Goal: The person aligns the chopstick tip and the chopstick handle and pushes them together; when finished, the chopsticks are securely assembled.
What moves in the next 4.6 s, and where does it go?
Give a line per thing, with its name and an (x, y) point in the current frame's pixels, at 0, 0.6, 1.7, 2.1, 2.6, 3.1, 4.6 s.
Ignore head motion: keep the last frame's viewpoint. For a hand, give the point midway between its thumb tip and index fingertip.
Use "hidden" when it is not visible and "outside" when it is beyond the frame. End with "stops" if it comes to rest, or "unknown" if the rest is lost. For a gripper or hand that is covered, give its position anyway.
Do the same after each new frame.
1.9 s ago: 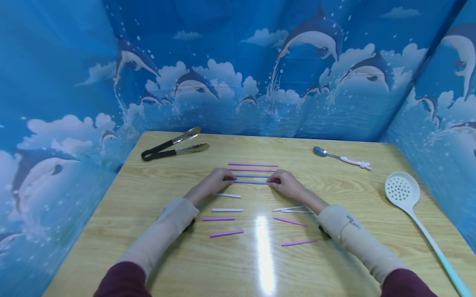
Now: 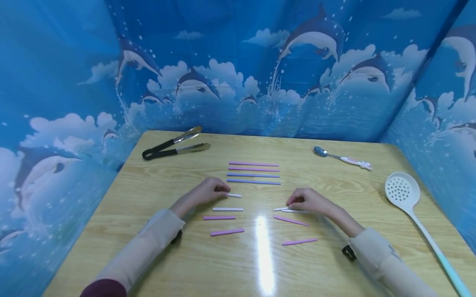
white chopstick handle: (229, 195) (229, 195) (236, 194) (239, 196) (239, 196) (240, 195) (242, 191)
white chopstick tip: (286, 208) (288, 208) (271, 200) (266, 199) (265, 198) (264, 196) (265, 193)
left hand: (228, 194) (228, 196) (236, 196) (239, 197) (239, 197) (241, 196) (241, 192)
right hand: (288, 206) (291, 208) (274, 202) (271, 201) (270, 199) (267, 198) (268, 195)

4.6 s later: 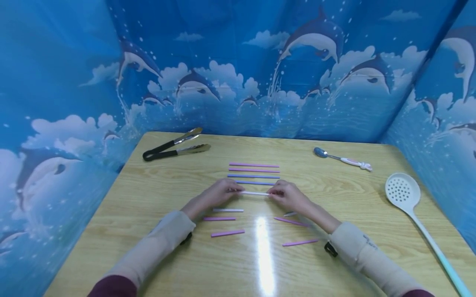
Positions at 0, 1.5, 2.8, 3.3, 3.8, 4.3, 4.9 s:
white chopstick handle: (228, 210) (228, 210) (228, 210) (228, 210) (229, 211) (230, 208) (235, 202)
white chopstick tip: (290, 214) (290, 214) (290, 214) (290, 214) (295, 213) (293, 212) (284, 203)
left hand: (241, 193) (235, 189) (231, 199) (229, 209) (228, 212) (228, 210) (234, 204)
right hand: (268, 196) (268, 191) (285, 197) (294, 209) (295, 213) (294, 213) (285, 205)

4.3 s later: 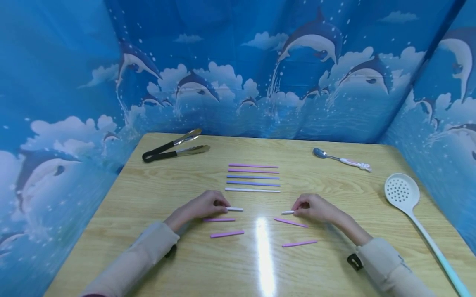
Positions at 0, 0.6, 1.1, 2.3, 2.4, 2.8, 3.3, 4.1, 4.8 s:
white chopstick handle: (229, 209) (234, 202) (238, 201) (240, 198) (240, 198) (241, 198) (242, 196) (240, 196) (240, 193)
white chopstick tip: (292, 212) (283, 203) (271, 202) (263, 198) (263, 198) (263, 198) (263, 197) (265, 197) (266, 194)
left hand: (228, 211) (234, 205) (237, 203) (239, 200) (239, 200) (240, 200) (241, 198) (239, 198) (234, 195)
right hand: (294, 214) (284, 206) (271, 204) (264, 200) (265, 200) (265, 200) (265, 199) (271, 200) (274, 197)

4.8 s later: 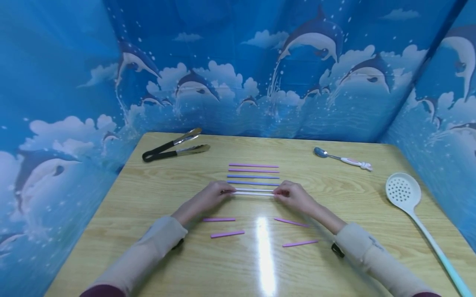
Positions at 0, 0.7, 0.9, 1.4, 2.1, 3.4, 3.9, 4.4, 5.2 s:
pink chopstick handle: (219, 219) (219, 219) (219, 219) (219, 219) (219, 219) (227, 217) (235, 212) (241, 212) (243, 207)
pink chopstick tip: (292, 223) (292, 223) (292, 223) (292, 223) (292, 223) (283, 220) (273, 214) (261, 213) (260, 208)
left hand: (234, 194) (235, 196) (235, 196) (233, 195) (228, 212) (229, 218) (240, 215) (242, 213) (244, 209)
right hand: (274, 196) (273, 198) (273, 197) (274, 197) (279, 216) (282, 221) (271, 214) (262, 214) (260, 209)

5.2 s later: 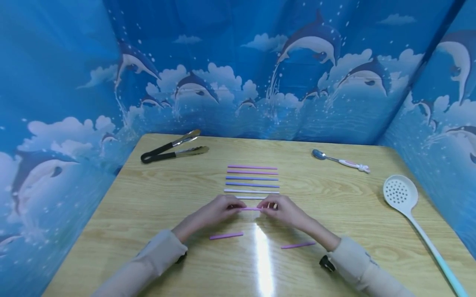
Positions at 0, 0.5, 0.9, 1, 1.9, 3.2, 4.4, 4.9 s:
left hand: (243, 210) (244, 208) (245, 207) (245, 206) (235, 203) (231, 205) (231, 221) (231, 238)
right hand: (259, 211) (259, 209) (260, 208) (260, 208) (272, 206) (270, 206) (283, 229) (290, 247)

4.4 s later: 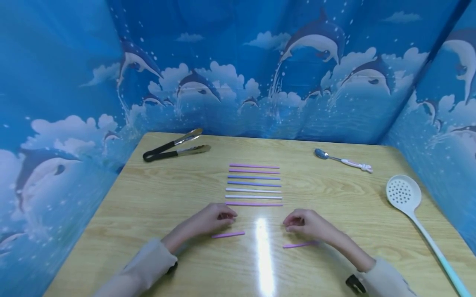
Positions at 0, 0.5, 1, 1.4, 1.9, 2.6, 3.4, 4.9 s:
pink chopstick handle: (228, 235) (228, 235) (232, 235) (238, 230) (246, 226) (247, 223) (249, 217) hidden
pink chopstick tip: (300, 245) (300, 245) (295, 246) (286, 236) (271, 229) (268, 224) (266, 218) hidden
left hand: (233, 220) (233, 237) (233, 236) (238, 232) (246, 229) (247, 224) (248, 219) unknown
right hand: (285, 228) (292, 246) (293, 247) (284, 238) (272, 232) (269, 227) (268, 220) unknown

